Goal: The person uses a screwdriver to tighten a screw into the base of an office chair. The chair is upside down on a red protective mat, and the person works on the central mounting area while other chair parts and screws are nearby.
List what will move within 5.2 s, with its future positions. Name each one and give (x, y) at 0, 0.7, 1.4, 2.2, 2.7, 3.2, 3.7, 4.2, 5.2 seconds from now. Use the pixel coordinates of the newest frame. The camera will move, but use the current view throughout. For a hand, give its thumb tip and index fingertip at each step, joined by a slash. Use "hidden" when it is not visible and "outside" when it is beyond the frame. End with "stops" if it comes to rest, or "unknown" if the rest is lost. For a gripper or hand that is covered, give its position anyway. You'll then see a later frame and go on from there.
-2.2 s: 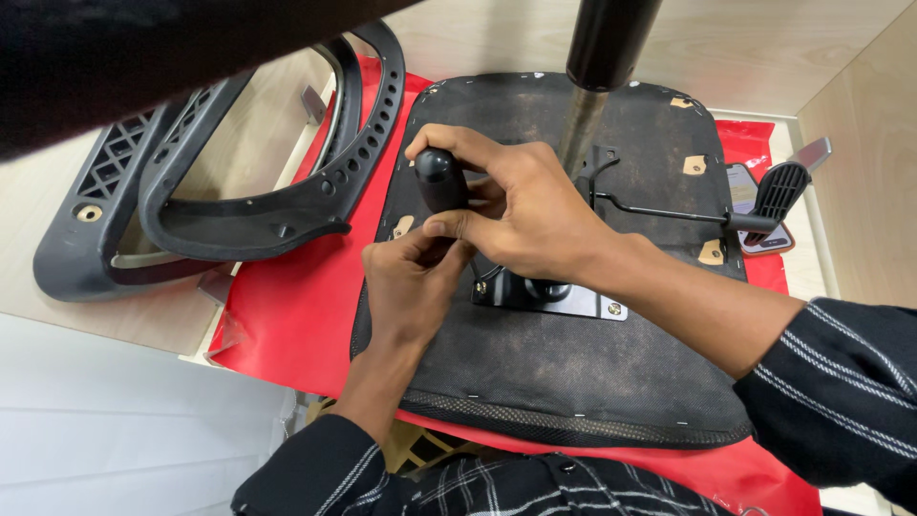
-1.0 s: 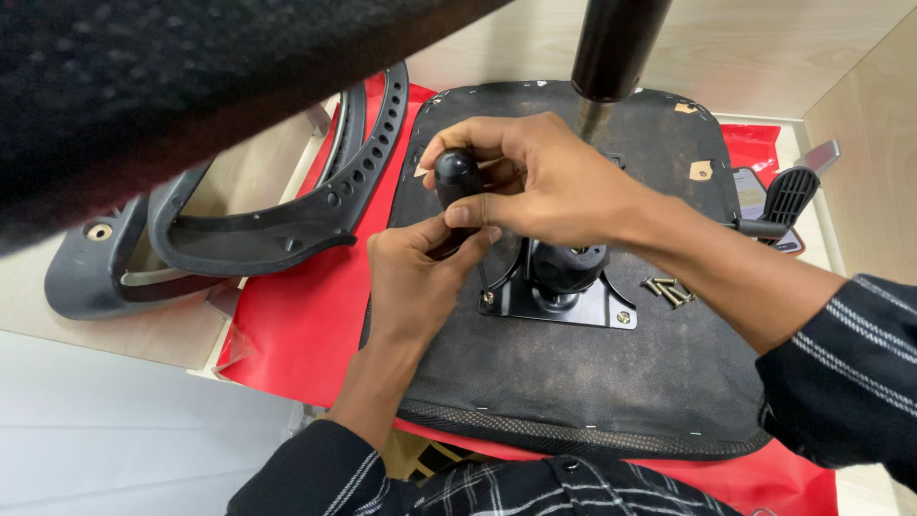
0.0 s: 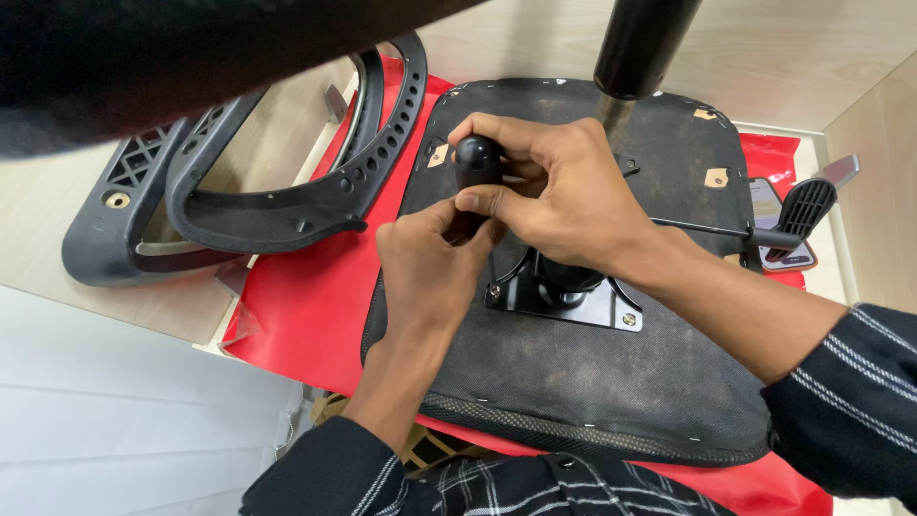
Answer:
right hand: (468, 197)/(454, 142) (465, 203)/(437, 172) (480, 194)/(415, 163) (479, 205)/(430, 174) (475, 204)/(427, 171) (475, 206)/(426, 176) (476, 207)/(431, 179) (466, 205)/(434, 169) (483, 185)/(442, 152)

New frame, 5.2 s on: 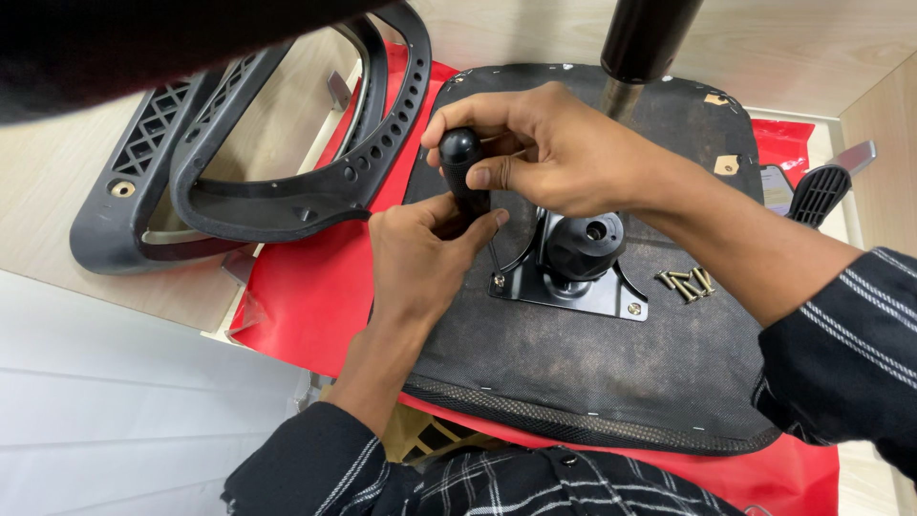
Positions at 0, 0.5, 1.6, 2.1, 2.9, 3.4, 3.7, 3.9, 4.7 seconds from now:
left hand: (499, 218)/(485, 215) (499, 212)/(484, 209) (500, 207)/(483, 218) (494, 204)/(475, 194) (493, 197)/(474, 187) (497, 202)/(479, 202) (507, 209)/(476, 209) (505, 206)/(478, 205) (499, 203)/(470, 218)
right hand: (480, 179)/(438, 145) (459, 199)/(439, 136) (478, 183)/(421, 141) (449, 204)/(465, 137) (440, 195)/(457, 129) (459, 196)/(432, 150) (474, 190)/(425, 156) (475, 190)/(418, 150) (468, 192)/(414, 150)

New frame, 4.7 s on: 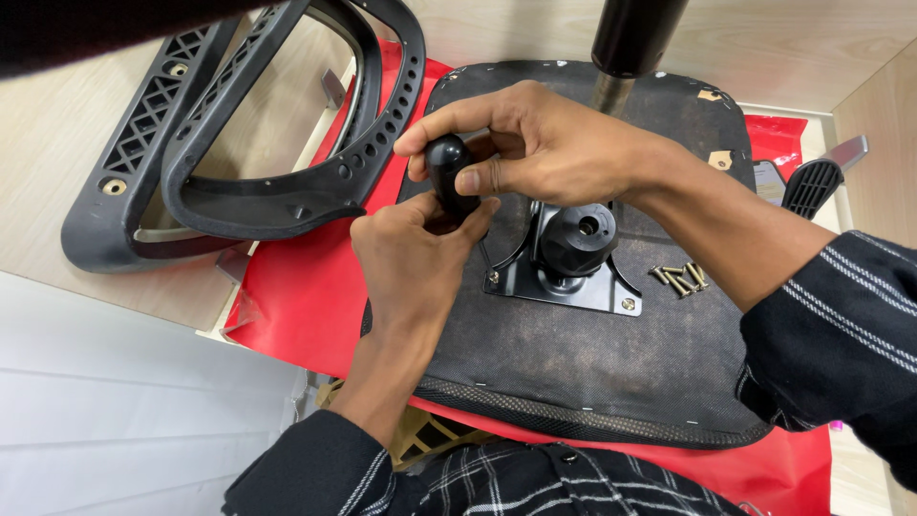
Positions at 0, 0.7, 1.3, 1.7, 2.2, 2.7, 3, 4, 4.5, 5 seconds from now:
left hand: (490, 200)/(461, 215) (490, 203)/(466, 213) (488, 202)/(464, 222) (490, 201)/(466, 216) (490, 202)/(466, 218) (481, 203)/(461, 212) (486, 201)/(465, 197) (495, 211)/(466, 209) (494, 208)/(460, 221) (486, 210)/(466, 209)
right hand: (458, 189)/(403, 147) (464, 194)/(405, 157) (467, 200)/(405, 163) (464, 199)/(406, 160) (457, 204)/(414, 168) (453, 197)/(421, 156) (440, 187)/(432, 122) (462, 189)/(413, 157) (460, 184)/(408, 151) (436, 197)/(422, 137)

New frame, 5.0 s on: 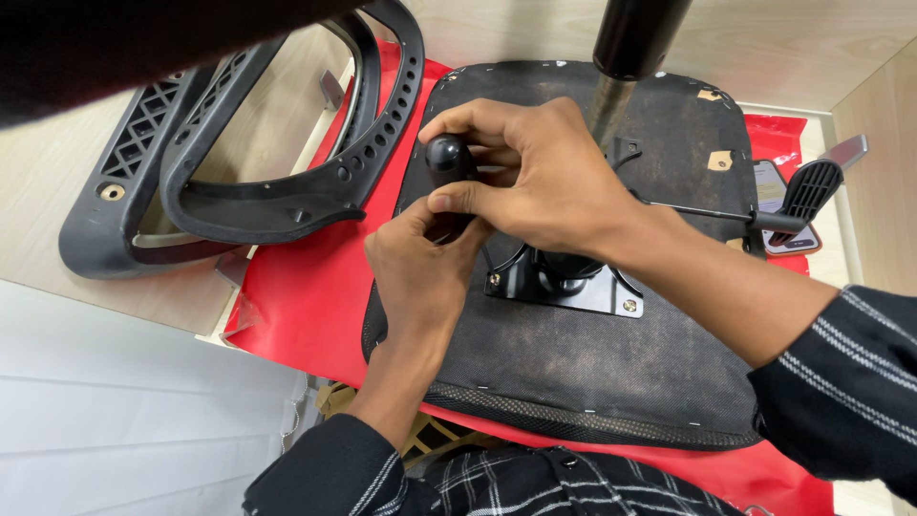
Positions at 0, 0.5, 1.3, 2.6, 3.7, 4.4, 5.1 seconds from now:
black-handled screwdriver: (460, 199) (479, 207) (474, 202) (465, 211) stops
left hand: (491, 211)/(472, 209) (506, 219)/(488, 230) (501, 214)/(485, 217) (495, 218)/(462, 248) (487, 217)/(469, 221) stops
right hand: (443, 197)/(430, 138) (471, 201)/(412, 159) (478, 189)/(426, 136) (458, 205)/(417, 179) (457, 206)/(420, 185) stops

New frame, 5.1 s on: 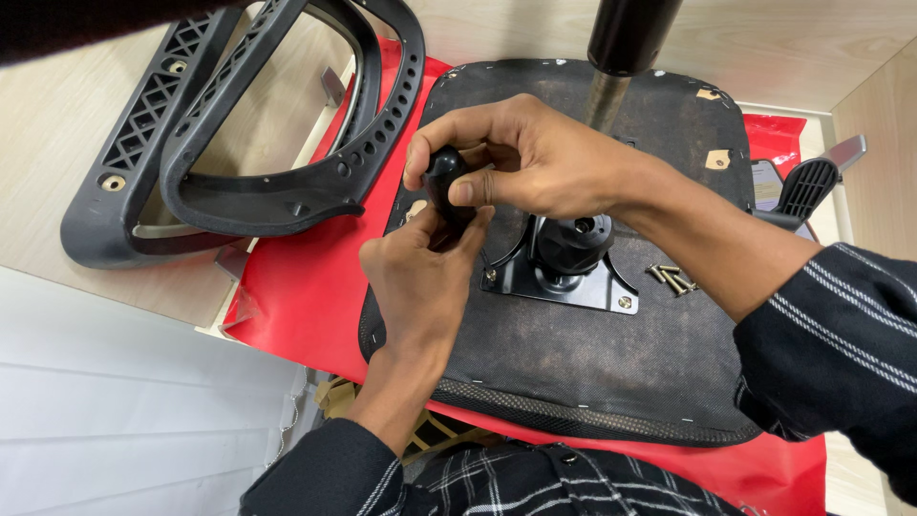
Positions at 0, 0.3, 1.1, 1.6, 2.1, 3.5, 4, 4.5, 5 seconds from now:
left hand: (486, 210)/(467, 217) (484, 204)/(470, 210) (482, 196)/(460, 197) (478, 201)/(462, 199) (490, 199)/(463, 205) (483, 203)/(461, 199) (487, 210)/(460, 224) (489, 211)/(462, 210) (486, 210)/(461, 215)
right hand: (454, 197)/(417, 175) (449, 197)/(422, 165) (461, 173)/(406, 136) (433, 198)/(438, 132) (454, 176)/(408, 147) (436, 192)/(429, 126) (446, 185)/(407, 140) (439, 193)/(414, 147) (446, 196)/(409, 155)

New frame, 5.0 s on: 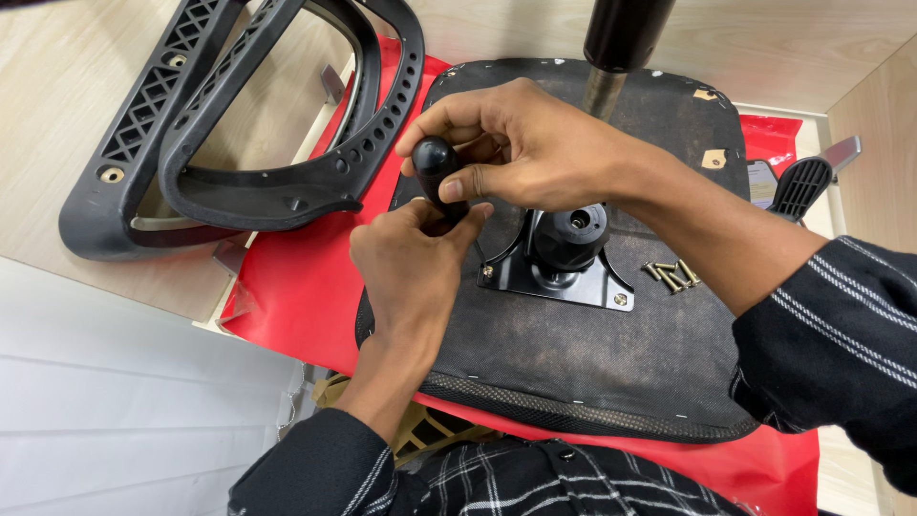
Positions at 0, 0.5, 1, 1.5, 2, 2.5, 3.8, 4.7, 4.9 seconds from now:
left hand: (485, 208)/(460, 213) (486, 209)/(460, 213) (488, 209)/(463, 212) (484, 209)/(457, 209) (481, 205)/(466, 206) (476, 206)/(459, 208) (496, 271)/(487, 259) (482, 282)/(472, 249) (481, 284)/(476, 257)
right hand: (445, 193)/(407, 153) (442, 191)/(408, 152) (441, 190)/(407, 150) (441, 201)/(421, 146) (430, 202)/(405, 142) (437, 198)/(421, 142) (454, 187)/(397, 154) (466, 177)/(410, 138) (459, 176)/(407, 142)

